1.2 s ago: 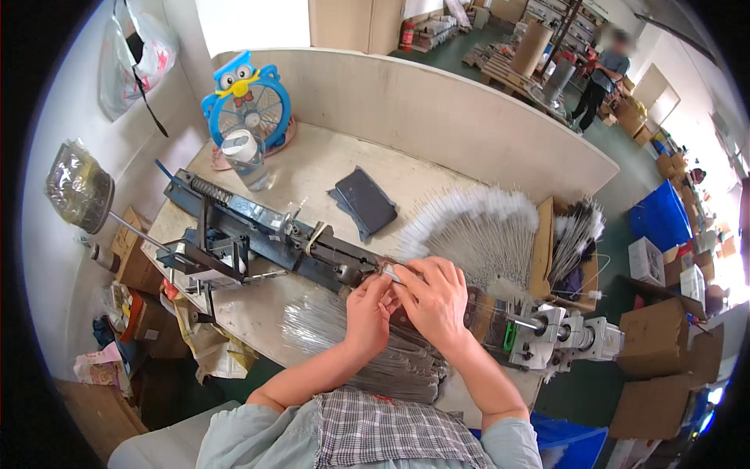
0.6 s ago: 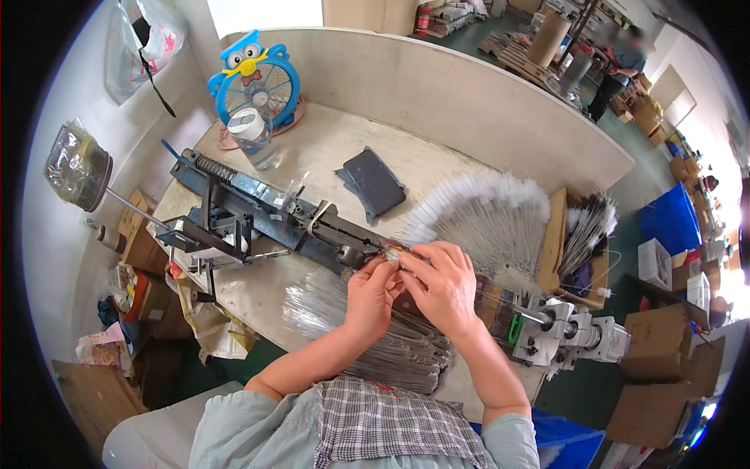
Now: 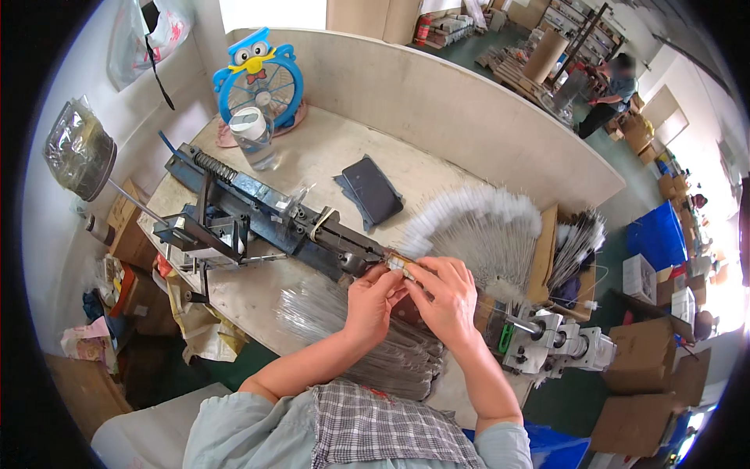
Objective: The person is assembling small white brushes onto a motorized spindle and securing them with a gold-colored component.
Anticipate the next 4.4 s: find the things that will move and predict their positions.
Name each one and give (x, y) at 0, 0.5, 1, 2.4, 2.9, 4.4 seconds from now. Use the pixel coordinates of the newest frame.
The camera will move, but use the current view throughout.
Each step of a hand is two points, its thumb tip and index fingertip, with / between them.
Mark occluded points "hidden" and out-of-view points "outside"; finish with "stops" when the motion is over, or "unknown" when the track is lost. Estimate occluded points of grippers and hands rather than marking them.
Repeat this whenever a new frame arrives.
small white brush with wire stem: (397, 265) (401, 267) (401, 266) (412, 272) stops
gold-colored clip: (401, 258) (396, 255) (398, 257) (393, 274) stops
black metal cutter lever: (203, 285) (203, 285) (203, 285) (179, 272) (191, 283) (191, 283)
left hand: (397, 271)/(399, 268) (382, 267)/(389, 265) (391, 268)/(393, 265) (169, 273)/(179, 275) (286, 290)/(296, 285) (463, 290)/(465, 286)
right hand: (415, 282)/(416, 267) (404, 280)/(411, 257) (411, 279)/(416, 267) (421, 343)/(420, 340) (437, 337)/(439, 334) (464, 353)/(462, 344)

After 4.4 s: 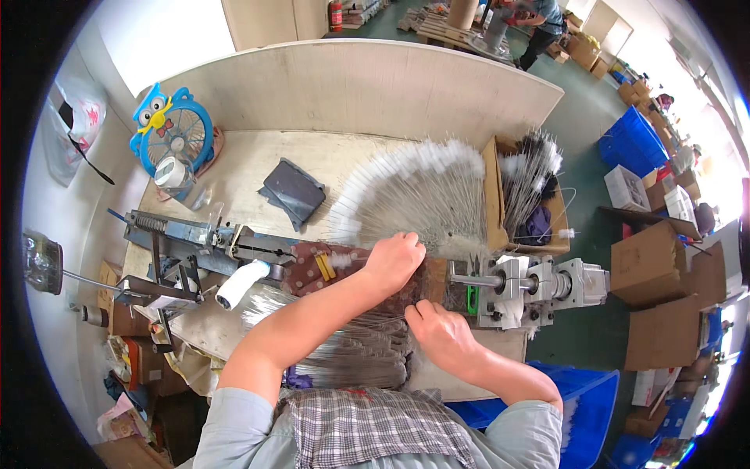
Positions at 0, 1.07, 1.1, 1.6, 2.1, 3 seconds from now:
gold-colored clip: (326, 266) hidden hidden (321, 268) (330, 287) (357, 262)
white-wrapped clamp lever: (241, 284) (248, 288) (247, 290) (305, 300) (288, 295) (288, 295)
thin metal wire stem: hidden (403, 274) (402, 274) (365, 266) stops
left hand: (410, 261)/(410, 257) (262, 288)/(281, 295) (256, 284)/(278, 294) (311, 282)/(321, 290) (240, 287)/(246, 287) (339, 279)/(348, 278)
right hand: (425, 328)/(418, 319) (306, 263)/(311, 261) (304, 263)/(309, 261) (334, 281)/(333, 274) (330, 294)/(337, 285) (366, 266)/(364, 254)

